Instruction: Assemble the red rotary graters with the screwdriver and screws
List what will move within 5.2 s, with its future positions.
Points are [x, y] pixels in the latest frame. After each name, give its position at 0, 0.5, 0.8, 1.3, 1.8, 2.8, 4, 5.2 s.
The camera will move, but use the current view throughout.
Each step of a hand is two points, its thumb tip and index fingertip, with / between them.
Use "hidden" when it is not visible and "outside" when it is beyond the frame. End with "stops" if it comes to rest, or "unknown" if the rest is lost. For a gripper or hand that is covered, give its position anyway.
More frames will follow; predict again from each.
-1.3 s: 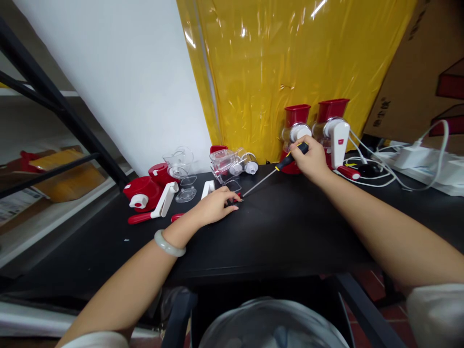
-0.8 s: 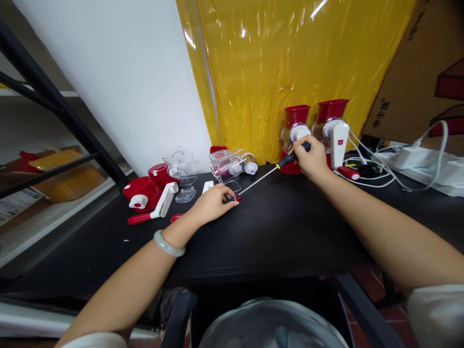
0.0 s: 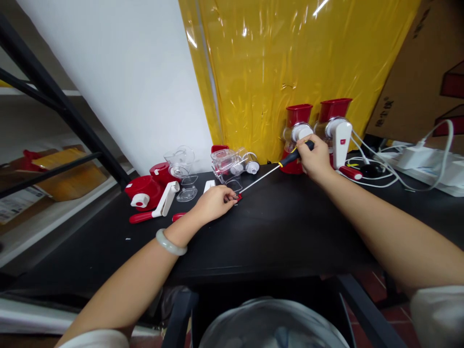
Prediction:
left hand: [234, 201]/[236, 201] [241, 198]/[241, 195] [239, 196]/[238, 197] [238, 198]/[237, 198] [239, 198]/[236, 198] [237, 198]/[235, 199] [235, 196]/[233, 199] [225, 184]/[208, 157]

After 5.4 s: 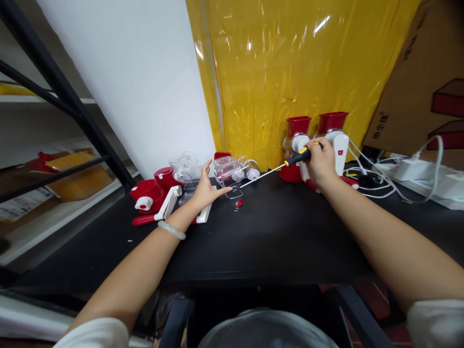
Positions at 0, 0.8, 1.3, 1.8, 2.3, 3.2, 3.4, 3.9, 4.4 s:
black and yellow screwdriver: [285, 164] [296, 153] [297, 157] [293, 159] [292, 160] [293, 162] [294, 162] [292, 163] [291, 165]
clear plastic grater housing: [228, 173] [225, 180] [228, 192] [227, 198] [229, 200] stops
left hand: [230, 189]/[212, 160] [232, 190]/[221, 163] [230, 200]/[230, 169] [231, 205]/[235, 174] [233, 208]/[237, 177] [235, 211]/[241, 179] stops
right hand: [309, 142]/[307, 147] [327, 138]/[329, 137] [324, 139]/[326, 139] [319, 138]/[322, 140] [318, 141]/[320, 140] [319, 140]/[321, 139] [320, 140]/[322, 138] [318, 140]/[320, 139] [315, 140]/[317, 140]

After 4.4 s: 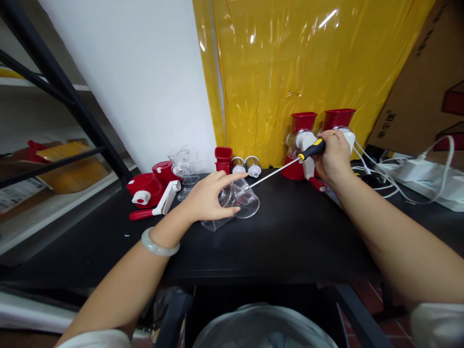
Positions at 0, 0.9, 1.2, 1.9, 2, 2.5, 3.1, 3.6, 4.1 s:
black and yellow screwdriver: [294, 161] [291, 163] [285, 162] [279, 165] stops
clear plastic grater housing: [232, 199] [230, 198] [227, 194] stops
left hand: [238, 209]/[246, 176] [235, 208]/[242, 176] [231, 202]/[239, 172] [230, 196]/[235, 172] [231, 196]/[235, 170] [229, 195]/[234, 173] stops
right hand: [322, 136]/[323, 136] [328, 137]/[319, 143] [319, 135]/[313, 144] [308, 146]/[306, 148] [308, 145]/[308, 147] [304, 142]/[305, 149] [310, 144]/[306, 148] [316, 142]/[305, 150] [311, 139]/[307, 148]

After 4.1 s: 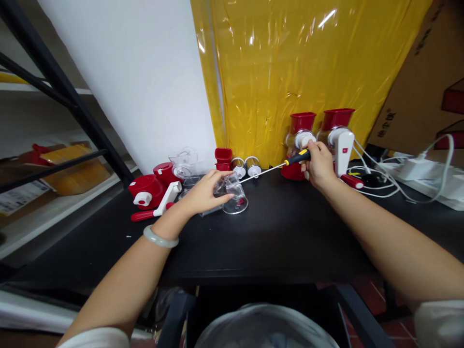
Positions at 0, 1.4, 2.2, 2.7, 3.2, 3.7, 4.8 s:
black and yellow screwdriver: [279, 165] [280, 166] [273, 164] [265, 168] [264, 171] [263, 173] [263, 175]
clear plastic grater housing: [225, 191] [226, 191] [217, 182] [212, 185] [212, 187] stops
left hand: [233, 196]/[235, 175] [233, 196]/[235, 175] [221, 190]/[223, 168] [216, 190]/[219, 170] [217, 190]/[219, 173] [212, 175]/[219, 173] [212, 176]/[219, 172]
right hand: [310, 139]/[306, 148] [311, 141]/[309, 145] [308, 145]/[301, 148] [294, 153]/[293, 154] [289, 153]/[290, 164] [292, 159]/[286, 164] [291, 156]/[286, 166]

